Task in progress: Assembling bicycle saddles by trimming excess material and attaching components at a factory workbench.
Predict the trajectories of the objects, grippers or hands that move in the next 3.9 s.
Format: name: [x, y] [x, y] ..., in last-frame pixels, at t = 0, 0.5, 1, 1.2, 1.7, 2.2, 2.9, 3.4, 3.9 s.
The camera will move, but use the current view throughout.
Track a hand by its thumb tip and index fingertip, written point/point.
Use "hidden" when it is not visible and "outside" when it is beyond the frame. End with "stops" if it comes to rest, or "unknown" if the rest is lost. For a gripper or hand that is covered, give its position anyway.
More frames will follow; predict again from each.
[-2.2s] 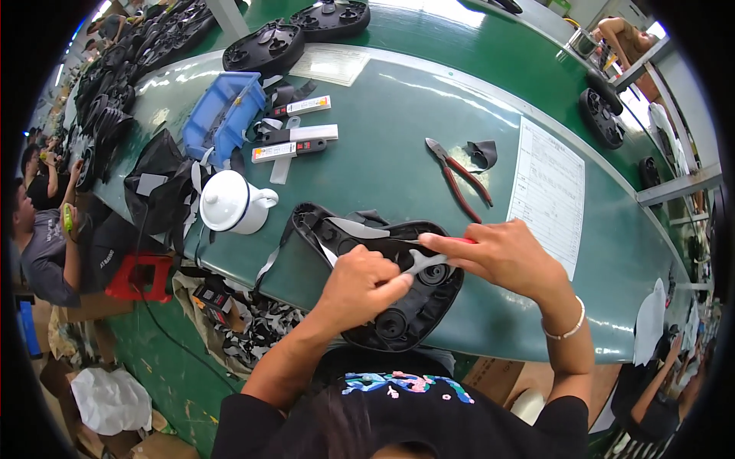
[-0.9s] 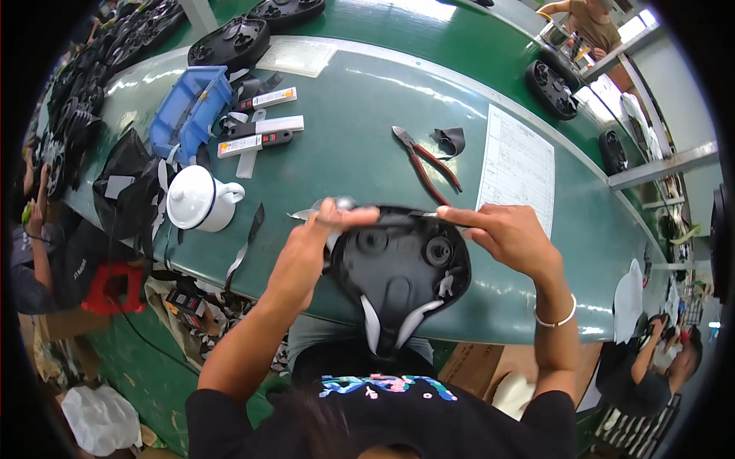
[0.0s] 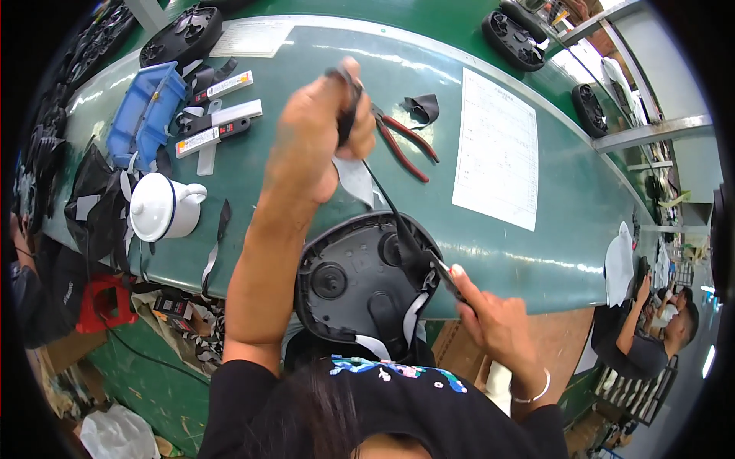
red utility knife: [449, 279] [470, 275] [431, 279] [454, 282] [461, 211] [412, 273] [514, 88] [511, 45] [504, 0]
black bicycle saddle: [367, 281] [363, 275] [363, 275] [363, 275] [363, 275] [345, 227] [325, 83] outside outside
black bicycle saddle: [513, 40] [513, 40] [513, 40] [513, 40] [513, 40] [513, 40] [513, 40] [464, 24] [509, 154]
black and grey trim strip: [354, 155] [338, 175] [335, 204] [299, 209] hidden hidden [300, 221] [300, 221] hidden
left hand: [379, 93]/[389, 114] [285, 99]/[271, 93] [297, 166]/[294, 192] [249, 220]/[256, 237] [361, 311]/[380, 285] [380, 264]/[380, 256] [274, 82]/[280, 97] [347, 92]/[342, 99] [366, 106]/[360, 109]
right hand: [464, 309]/[459, 268] [447, 293]/[478, 256] [436, 315]/[442, 268] [441, 307]/[462, 261] [447, 228]/[472, 185] [425, 290]/[393, 265] [492, 95]/[498, 82] [499, 51]/[497, 51] outside

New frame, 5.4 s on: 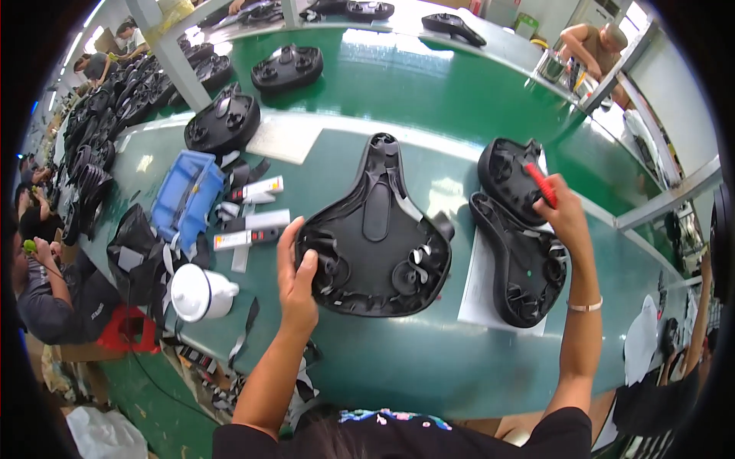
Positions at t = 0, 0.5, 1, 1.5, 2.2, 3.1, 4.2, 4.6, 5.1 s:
red utility knife: [540, 184] [419, 350] [414, 367] [400, 351] [414, 345] [413, 382] [436, 380] [434, 367] [455, 412]
black bicycle saddle: [373, 241] [328, 362] [328, 359] [322, 391] [344, 376] [320, 400] [351, 402] [353, 402] [363, 398]
black and grey trim strip: hidden hidden hidden hidden [379, 325] [304, 333] [158, 368] [366, 351] [335, 299]
left hand: [312, 254]/[303, 221] [309, 310]/[311, 296] [322, 301]/[324, 293] [286, 339]/[284, 321] [386, 333]/[374, 337] [277, 303]/[278, 332] [104, 307]/[124, 355] [388, 321]/[391, 327] [323, 308]/[313, 281]
right hand: [540, 203]/[547, 187] [415, 363]/[423, 337] [416, 389]/[415, 362] [398, 362]/[409, 333] [427, 371]/[419, 342] [412, 402]/[424, 371] [454, 399]/[439, 370] [450, 391]/[439, 363] [437, 420]/[459, 394]

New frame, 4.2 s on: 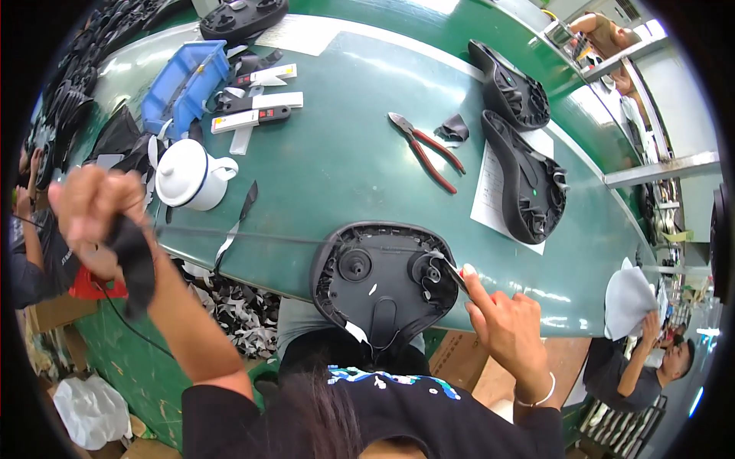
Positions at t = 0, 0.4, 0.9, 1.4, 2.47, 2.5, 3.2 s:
red utility knife: [458, 279] [456, 263] [471, 322] [572, 126] [454, 241] [446, 235] [468, 248]
black bicycle saddle: [385, 285] [385, 287] [397, 282] outside outside stops
black bicycle saddle: [513, 91] [513, 91] [513, 91] [513, 91] [345, 227] [349, 225] [348, 247]
black and grey trim strip: [136, 252] [400, 225] [377, 156] [368, 191] hidden hidden hidden
left hand: [81, 175]/[94, 228] [431, 187]/[428, 200] [364, 162]/[353, 136] [398, 271]/[398, 256] [343, 176]/[337, 164] [351, 174]/[344, 162] [327, 209]/[318, 189]
right hand: [474, 303]/[464, 264] [471, 294]/[462, 258] [453, 331]/[474, 303] [557, 126]/[561, 125] [463, 262]/[466, 225] [462, 258]/[459, 222] [432, 270]/[461, 226]

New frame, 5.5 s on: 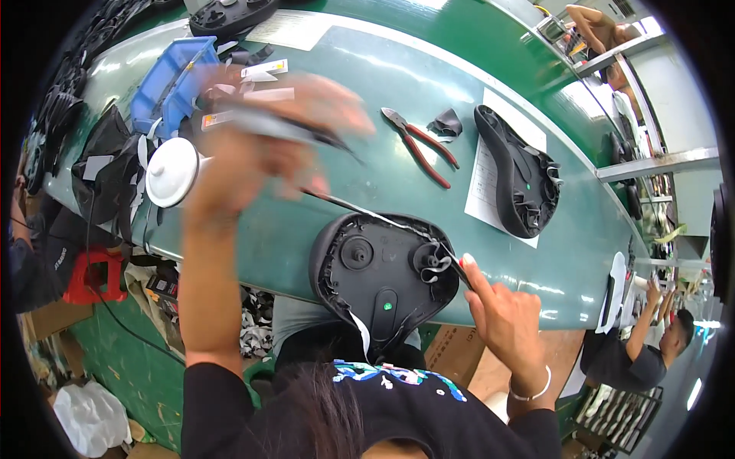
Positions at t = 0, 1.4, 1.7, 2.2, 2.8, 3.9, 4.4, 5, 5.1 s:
red utility knife: [462, 272] [559, 246] [512, 250] [457, 246] [481, 252] [438, 290] [441, 259] [447, 243] [439, 255]
black bicycle saddle: [385, 279] [353, 26] outside stops
black bicycle saddle: [521, 174] [521, 174] [490, 191] [360, 238] [364, 246] [375, 261] [366, 250] [365, 248] [372, 237]
black and grey trim strip: [293, 132] [302, 180] [283, 195] stops
black and grey trim strip: hidden hidden hidden hidden hidden [402, 233] [410, 195] [419, 217] [409, 156]
left hand: [260, 176]/[264, 169] [367, 161]/[370, 175] [414, 212]/[399, 199] [379, 169]/[361, 164] [365, 184]/[342, 176] [394, 204]/[380, 223] [416, 161]/[411, 188] [431, 203]/[404, 195] [427, 155]/[404, 162]
right hand: [472, 297]/[468, 258] [545, 239]/[553, 239] [498, 251]/[505, 242] [460, 266]/[462, 229] [446, 273]/[473, 230] [441, 323]/[446, 283] [445, 292]/[450, 250] [450, 267]/[455, 227] [442, 286]/[452, 248]

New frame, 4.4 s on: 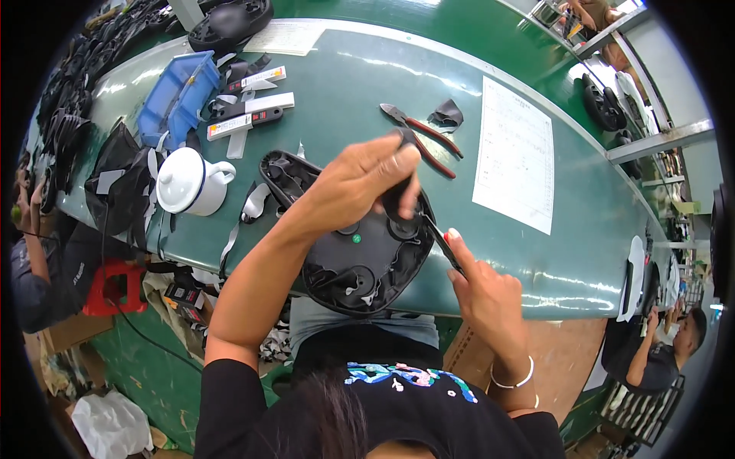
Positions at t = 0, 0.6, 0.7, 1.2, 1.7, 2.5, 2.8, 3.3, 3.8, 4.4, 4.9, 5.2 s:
red utility knife: [446, 248] [450, 231] [443, 244] [447, 209] [486, 252] [500, 300] [562, 222] [560, 98] [557, 101] [484, 240] [442, 266] [482, 249]
black bicycle saddle: [358, 241] [363, 241] [369, 230] [412, 270] [416, 267] [430, 263] [361, 107] outside outside outside hidden hidden
black bicycle saddle: [603, 103] [603, 103] [603, 103] [603, 103] [603, 103] [603, 103] [603, 103] [603, 103] [570, 23] [360, 223] [361, 236] [357, 254]
black and grey trim strip: [400, 184] [416, 207] [400, 146] [320, 256] [396, 221] [427, 148] [412, 188] [389, 244] [389, 244] hidden hidden hidden
left hand: [402, 149]/[402, 177] [429, 191]/[399, 186] [418, 144]/[397, 154] [328, 226]/[350, 271] [388, 214]/[380, 195] [407, 185]/[392, 159] [329, 117]/[334, 138] [450, 190]/[438, 187] [444, 169]/[439, 179] [351, 160]/[346, 161] [343, 179]/[341, 183] [324, 203]/[322, 197]
right hand: [452, 282]/[453, 238] [456, 256]/[456, 215] [449, 276]/[456, 236] [465, 221]/[434, 203] [505, 277]/[495, 239] [470, 316]/[488, 288] [535, 221]/[546, 211] [551, 94]/[554, 93] [547, 96]/[549, 92] [473, 260]/[484, 224] [439, 296]/[448, 256] [452, 272]/[484, 227]

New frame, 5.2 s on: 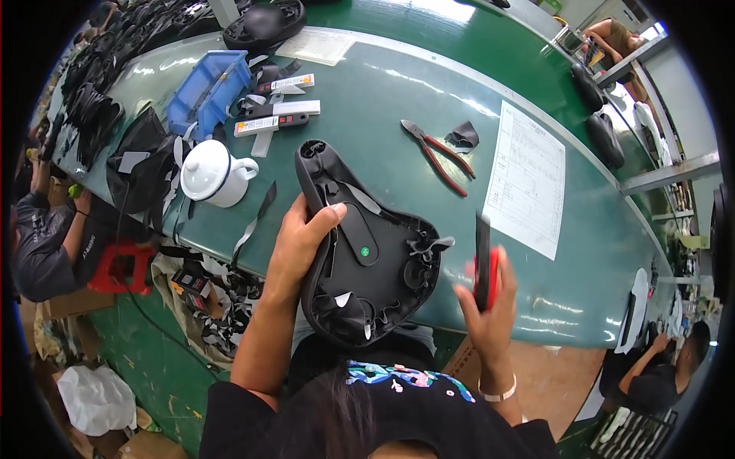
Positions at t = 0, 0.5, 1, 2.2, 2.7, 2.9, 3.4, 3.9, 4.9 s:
red utility knife: [485, 266] [462, 226] [442, 296] [463, 213] [475, 283] [480, 275] [453, 338] [563, 201] [535, 65]
black bicycle saddle: [365, 258] [359, 272] [372, 262] [389, 228] [398, 271] [398, 280] [402, 275] [381, 52] outside
black and grey trim strip: [430, 246] [409, 237] [384, 226] [390, 167] [282, 173] [405, 225] [309, 126] [348, 135] hidden
left hand: [340, 207]/[338, 202] [413, 246]/[385, 233] [390, 205]/[389, 222] [370, 143]/[382, 158] [242, 122]/[243, 186] [428, 220]/[412, 216] [300, 88]/[312, 100] [376, 129]/[377, 134] [470, 183]/[464, 189]
right hand: [454, 286]/[488, 245] [454, 252]/[474, 210] [444, 327]/[449, 286] [480, 242]/[466, 210] [490, 308]/[480, 269] [492, 298]/[483, 260] [454, 352]/[471, 323] [544, 193]/[559, 186] [534, 52]/[545, 58]

